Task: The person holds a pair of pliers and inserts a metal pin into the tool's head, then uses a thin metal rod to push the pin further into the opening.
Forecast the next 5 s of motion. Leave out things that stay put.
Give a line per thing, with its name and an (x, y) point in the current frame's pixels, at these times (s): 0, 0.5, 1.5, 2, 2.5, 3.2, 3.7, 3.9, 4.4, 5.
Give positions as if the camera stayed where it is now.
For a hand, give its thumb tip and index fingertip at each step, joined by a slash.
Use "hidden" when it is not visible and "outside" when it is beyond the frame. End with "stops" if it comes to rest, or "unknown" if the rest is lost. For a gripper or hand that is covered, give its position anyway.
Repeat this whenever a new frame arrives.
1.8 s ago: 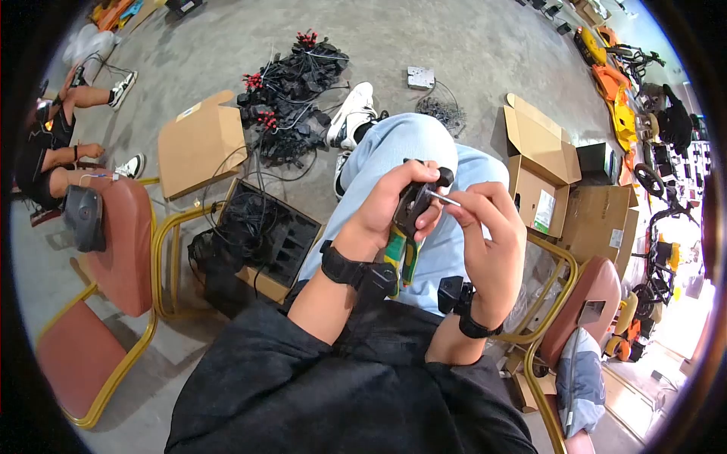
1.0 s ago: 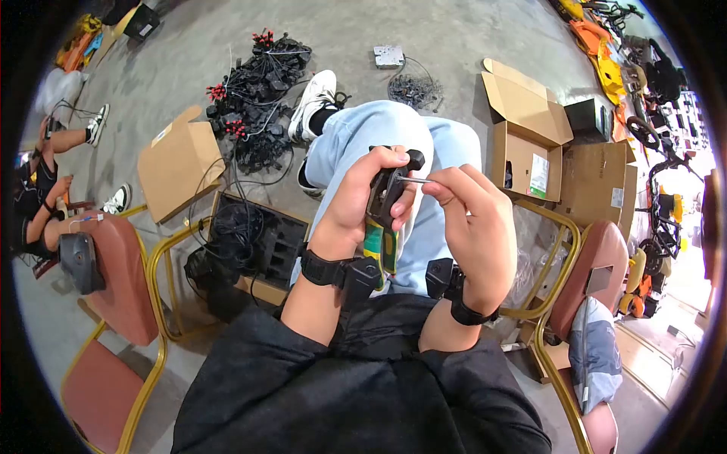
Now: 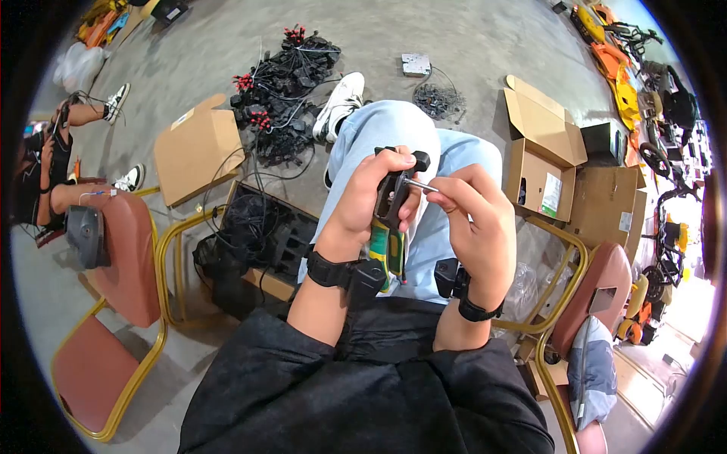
right hand: (435, 194)/(431, 183) (438, 187)/(433, 186) (440, 190)/(433, 177) (437, 189)/(430, 184) (440, 195)/(432, 176) (439, 190)/(433, 180) (440, 189)/(437, 187) (441, 187)/(437, 184) (450, 195)/(441, 173) (441, 184)/(437, 182)

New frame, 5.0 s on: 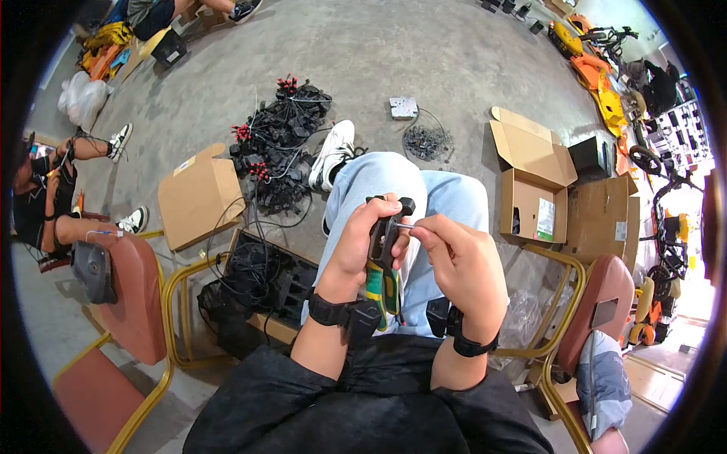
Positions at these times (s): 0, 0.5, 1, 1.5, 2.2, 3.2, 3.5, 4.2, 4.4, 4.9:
green-handled pliers with black head piece: (382, 255) (368, 269) (366, 292) (376, 304) (382, 269) (375, 262) stops
thin metal rod (hex key): (409, 226) (393, 241) (402, 274) (415, 282) (414, 244) (404, 238) (414, 243) (409, 240) stops
left hand: (391, 201)/(400, 222) (373, 213)/(382, 229) (374, 235)/(384, 250) (392, 246)/(394, 261) (394, 216)/(395, 230) (385, 213)/(385, 225) stops
right hand: (422, 231)/(419, 229) (407, 246)/(402, 245) (423, 281)/(414, 267) (433, 288)/(428, 280) (428, 249)/(424, 249) (410, 246)/(410, 240) (417, 247)/(418, 232) (419, 251)/(413, 233) (429, 241)/(419, 232) (427, 241)/(416, 229)

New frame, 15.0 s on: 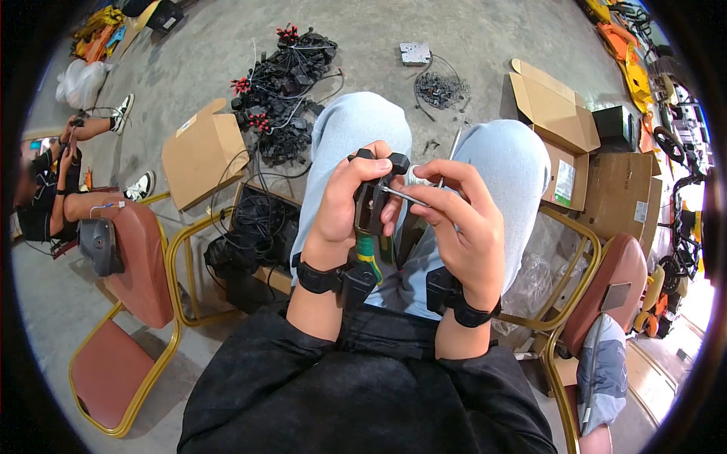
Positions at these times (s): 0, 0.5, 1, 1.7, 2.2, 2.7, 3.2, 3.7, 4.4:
green-handled pliers with black head piece: (369, 217) (370, 217) (371, 218) (369, 219) (370, 218) (369, 220) (350, 226) (348, 242) (362, 224)
thin metal rod (hex key): (411, 199) (410, 197) (413, 197) (410, 194) (407, 193) (381, 299) (334, 448) (365, 307) (395, 192)
left hand: (380, 159)/(386, 174) (379, 158)/(388, 175) (385, 160)/(390, 177) (384, 158)/(386, 177) (384, 161)/(386, 177) (372, 157)/(389, 165) (357, 165)/(364, 176) (362, 181)/(366, 202) (373, 159)/(385, 180)
right hand: (416, 206)/(412, 185) (418, 207)/(419, 195) (431, 204)/(424, 193) (422, 197)/(420, 188) (422, 203)/(418, 192) (356, 447)/(354, 450) outside (380, 320)/(377, 302) (409, 198)/(405, 191)

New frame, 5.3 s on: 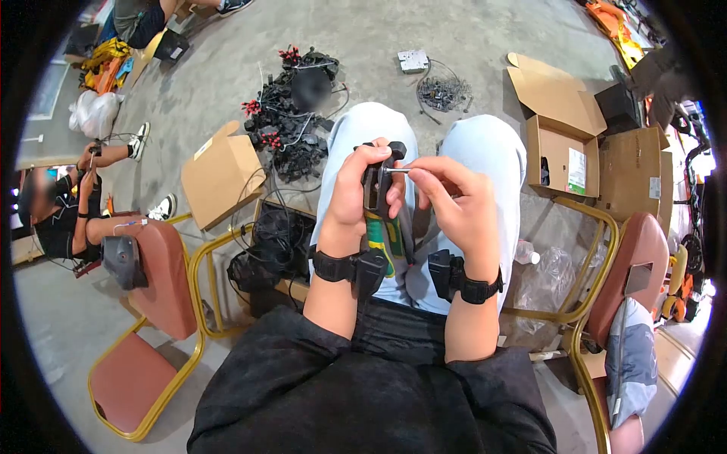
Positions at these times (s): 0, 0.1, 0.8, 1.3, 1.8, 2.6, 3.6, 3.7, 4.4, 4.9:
right hand: (415, 177)/(409, 170) (418, 177)/(414, 168) (415, 177)/(408, 163) (418, 175)/(413, 163) (418, 176)/(413, 164) (418, 178)/(414, 166) (424, 170)/(419, 164) (419, 171)/(415, 163) (417, 173)/(414, 169) (407, 185)/(408, 187)

